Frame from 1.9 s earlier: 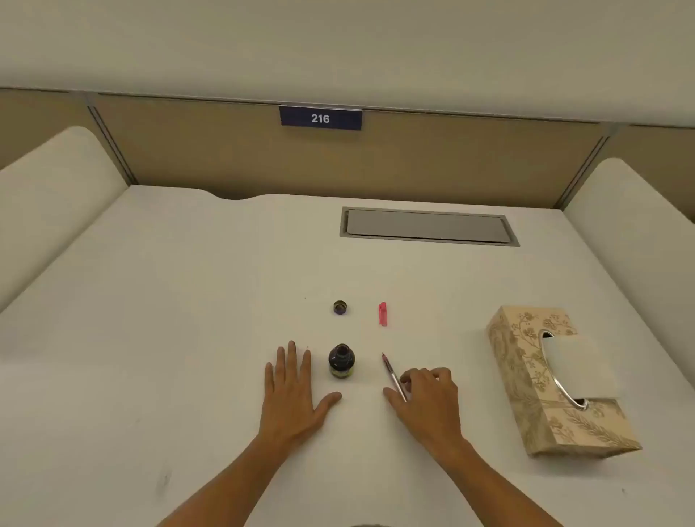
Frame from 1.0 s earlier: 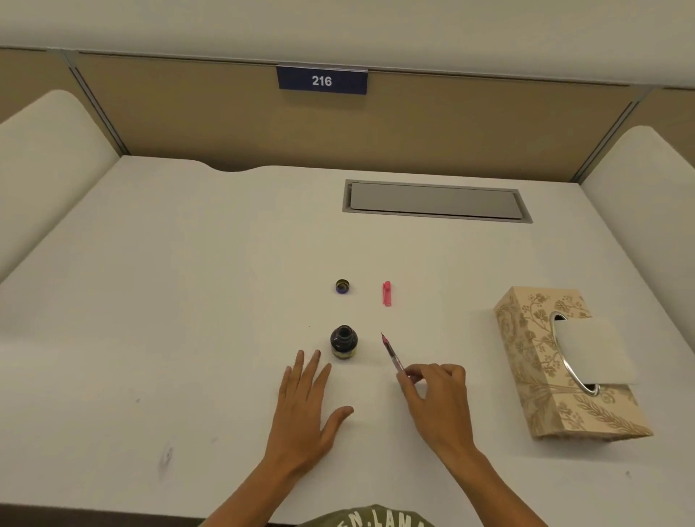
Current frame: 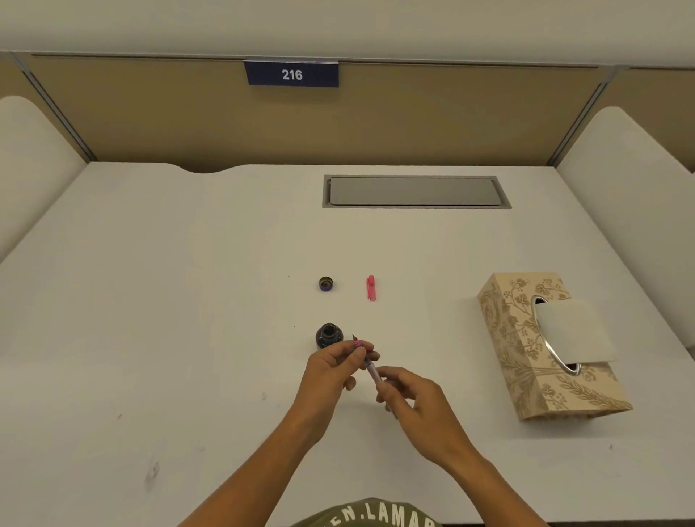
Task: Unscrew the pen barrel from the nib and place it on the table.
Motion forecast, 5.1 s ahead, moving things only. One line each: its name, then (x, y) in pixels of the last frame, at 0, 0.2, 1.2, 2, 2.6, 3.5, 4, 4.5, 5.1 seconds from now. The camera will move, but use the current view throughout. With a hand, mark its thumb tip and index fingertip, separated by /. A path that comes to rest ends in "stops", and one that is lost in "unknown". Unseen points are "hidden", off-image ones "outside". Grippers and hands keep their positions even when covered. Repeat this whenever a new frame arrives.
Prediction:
fountain pen nib section with red-tipped ink converter: (362, 350) (364, 354) (357, 351) (346, 356) (348, 360) (355, 360) (363, 363) stops
silver-pink pen barrel: (377, 378) (379, 380) (370, 370) (361, 378) (370, 395) (375, 394) stops
left hand: (360, 350)/(370, 347) (361, 351)/(372, 349) (355, 345)/(363, 343) (343, 348)/(352, 345) (345, 353)/(355, 352) (353, 352)/(361, 351) (360, 353)/(370, 353) (361, 352)/(369, 352) (357, 350)/(366, 349)
right hand: (378, 380)/(371, 371) (380, 372)/(359, 396) (371, 363)/(354, 370) (362, 376)/(354, 379) (385, 376)/(356, 403) (366, 397)/(365, 393) (364, 395)/(371, 387) (366, 392)/(372, 392) (366, 392)/(368, 380)

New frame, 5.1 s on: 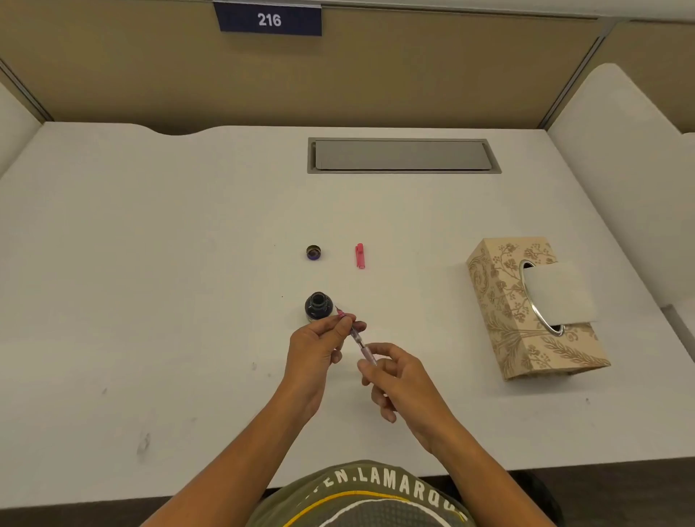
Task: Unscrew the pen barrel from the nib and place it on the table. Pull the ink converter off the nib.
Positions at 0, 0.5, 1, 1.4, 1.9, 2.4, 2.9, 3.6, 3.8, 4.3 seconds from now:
silver-pink pen barrel: (372, 361) (383, 368) (395, 333) stops
left hand: (348, 318)/(357, 317) (333, 303)/(342, 303) (328, 306)/(336, 307) (332, 310)/(341, 309) (335, 307)/(344, 307) (336, 307)/(345, 306) (343, 310)/(350, 310) (341, 312)/(350, 316) (342, 314)/(350, 318) (331, 304)/(345, 320)
right hand: (358, 359)/(359, 347) (381, 350)/(360, 365) (393, 332)/(386, 322) (394, 323)/(395, 315) (391, 326)/(398, 317) (389, 326)/(412, 294) (366, 355)/(372, 335) (369, 351)/(373, 340) (373, 351)/(373, 342) (372, 339)/(372, 333)

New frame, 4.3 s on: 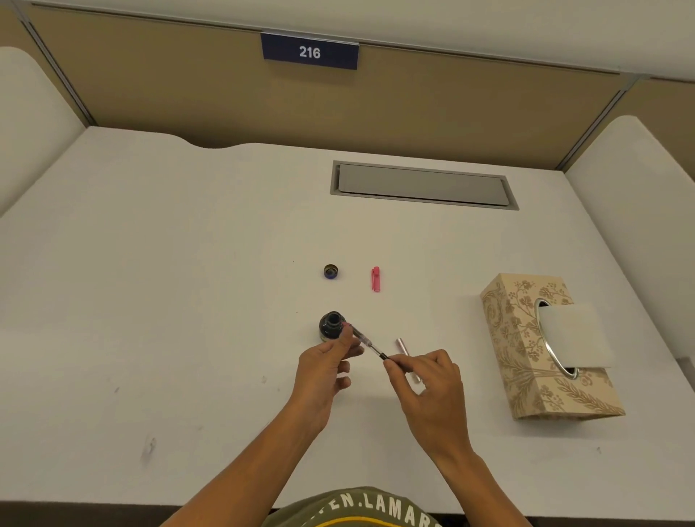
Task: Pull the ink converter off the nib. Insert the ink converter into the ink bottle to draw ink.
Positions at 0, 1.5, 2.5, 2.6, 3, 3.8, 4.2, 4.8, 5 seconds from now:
fountain pen nib section with red-tipped ink converter: (369, 343) (358, 301) (346, 282) (346, 282) (344, 286) (340, 293) (337, 299) stops
left hand: (348, 325)/(360, 342) (355, 314)/(359, 309) (346, 295)/(350, 293) (345, 297)/(349, 295) (343, 300)/(347, 296) (338, 309)/(342, 305) stops
right hand: (386, 364)/(386, 358) (386, 292)/(379, 288) (349, 258)/(350, 252) (349, 260)/(349, 254) (350, 263)/(345, 259) (342, 273)/(334, 269) (340, 279)/(334, 274) stops

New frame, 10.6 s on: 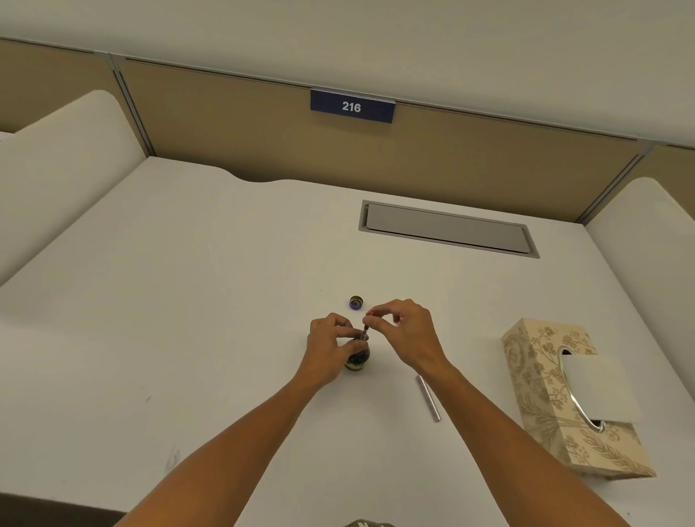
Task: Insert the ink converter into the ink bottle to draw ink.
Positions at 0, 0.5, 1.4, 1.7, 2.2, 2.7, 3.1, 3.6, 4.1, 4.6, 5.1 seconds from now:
right hand: (366, 317)/(367, 314) (362, 315)/(367, 314) (361, 313)/(366, 316) (368, 316)/(360, 311) (361, 315)/(367, 317) (368, 315)/(363, 314) (363, 316)/(368, 316) (368, 311)/(361, 308) (365, 313)/(368, 312) (363, 318)/(367, 301) (379, 328)/(379, 306)

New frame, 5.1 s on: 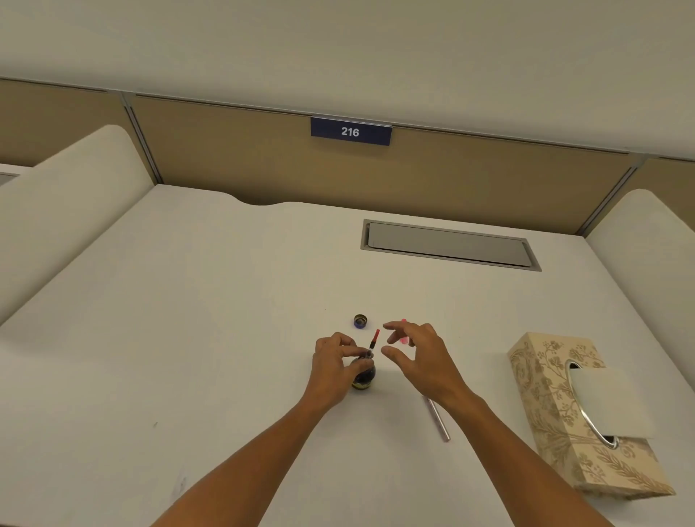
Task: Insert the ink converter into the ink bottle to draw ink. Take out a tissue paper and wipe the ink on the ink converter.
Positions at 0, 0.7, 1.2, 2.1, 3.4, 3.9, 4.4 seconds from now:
fountain pen nib section with red-tipped ink converter: (369, 352) (364, 344) (360, 332) (340, 338) stops
white tissue paper: (612, 402) (612, 402) (612, 402) (602, 406) (591, 362) (507, 357) (458, 364)
left hand: (369, 356)/(366, 347) (365, 351)/(364, 344) (364, 340)/(365, 335) (350, 340)/(351, 341) (348, 336)/(352, 341) stops
right hand: (383, 346)/(383, 324) (404, 357)/(403, 342) (426, 351)/(424, 336) (603, 391)/(580, 347) (594, 343)/(598, 336) (514, 350)/(507, 334) (455, 375)/(450, 352)

